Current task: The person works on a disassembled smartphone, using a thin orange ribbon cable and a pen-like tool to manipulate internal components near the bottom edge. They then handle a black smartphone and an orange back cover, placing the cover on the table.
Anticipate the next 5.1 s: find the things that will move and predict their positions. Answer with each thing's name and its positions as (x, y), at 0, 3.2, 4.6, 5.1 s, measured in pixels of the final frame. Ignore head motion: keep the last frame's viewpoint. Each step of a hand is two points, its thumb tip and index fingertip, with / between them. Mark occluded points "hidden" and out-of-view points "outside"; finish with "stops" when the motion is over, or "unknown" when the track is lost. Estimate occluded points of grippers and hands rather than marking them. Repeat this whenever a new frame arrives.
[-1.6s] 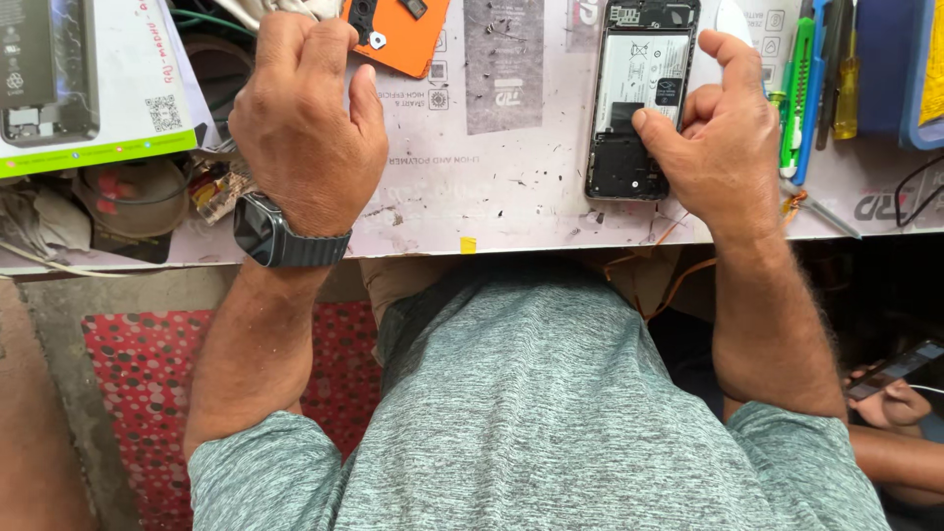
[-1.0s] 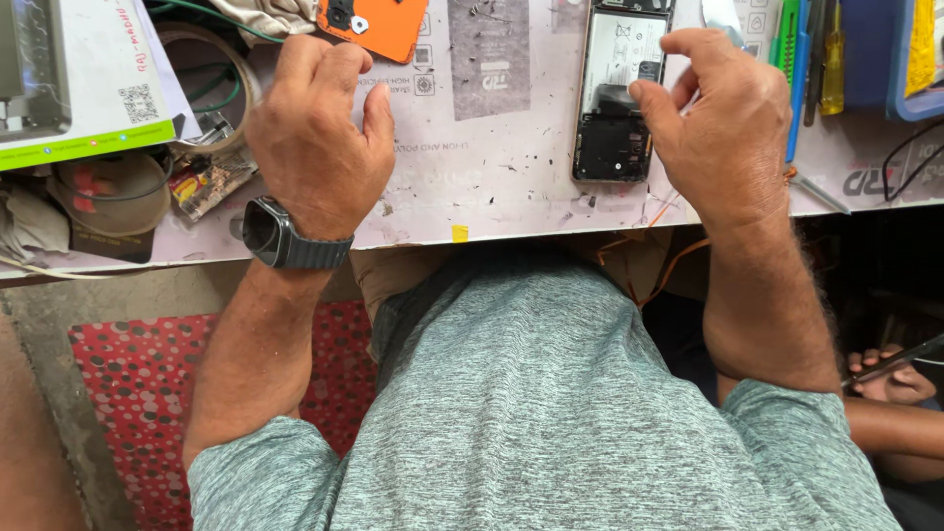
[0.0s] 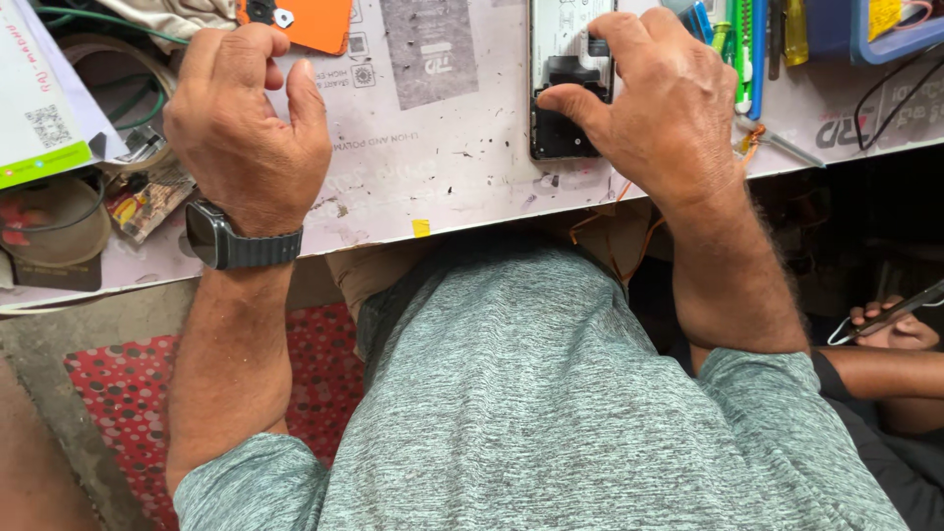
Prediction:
orange phone back cover: (307, 18) (307, 18) outside outside
left hand: (293, 79)/(283, 56) (252, 42)/(238, 23) (270, 41)/(264, 12) (269, 39)/(268, 24)

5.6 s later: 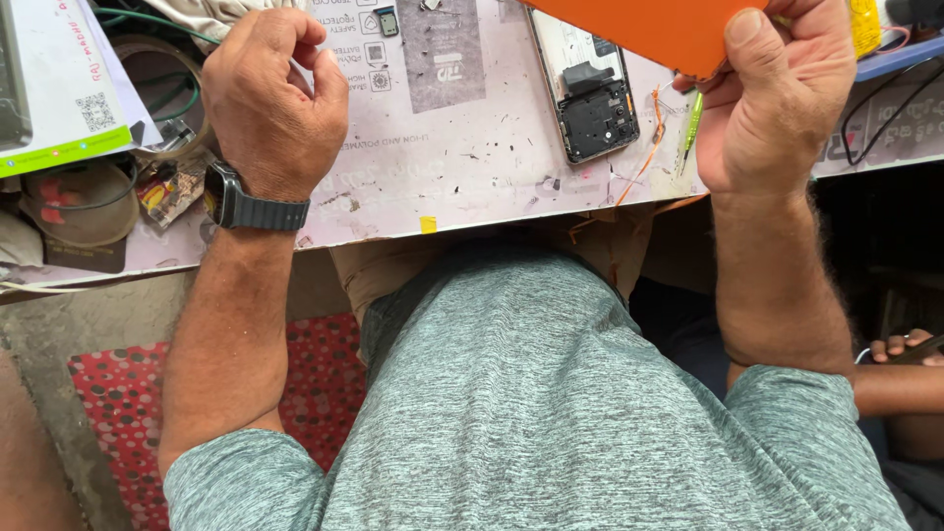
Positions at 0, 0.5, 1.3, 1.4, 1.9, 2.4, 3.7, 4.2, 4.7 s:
orange phone back cover: (649, 25) (650, 29) (640, 49) (640, 49) (687, 52) (626, 70) (913, 136) (886, 138) outside
small black SIM tray: (386, 22) (386, 22) (382, 54) (383, 60) hidden hidden (359, 9) stops
left hand: (316, 58)/(316, 46) (380, 27)/(372, 6) (357, 37)/(371, 49) (356, 46)/(370, 54) (385, 28)/(381, 36) (374, 24)/(371, 25) unknown
right hand: (750, 13)/(749, 4) (742, 53)/(759, 45) (730, 88)/(747, 76) (725, 87)/(743, 78) (735, 105)/(762, 102) (639, 133)/(650, 137) (885, 162)/(923, 162) (908, 171)/(934, 179) outside/(934, 165)

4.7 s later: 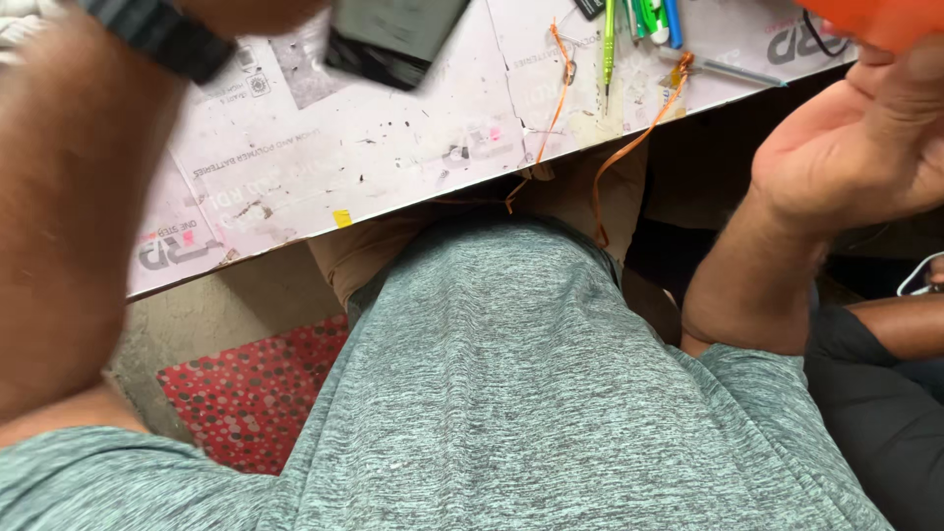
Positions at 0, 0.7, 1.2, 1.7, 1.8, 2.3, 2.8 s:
orange phone back cover: (878, 18) (437, 16) (445, 21) (453, 51) (452, 53) (446, 45) (467, 23)
disassembled black smartphone: hidden (436, 71) (439, 33) (437, 78) (434, 84) hidden hidden
right hand: (908, 58)/(878, 49) (491, 82)/(493, 78) (500, 117)/(492, 98) (491, 131)/(488, 85) (487, 127)/(489, 85) (447, 148)/(490, 95) (440, 100)/(485, 26)

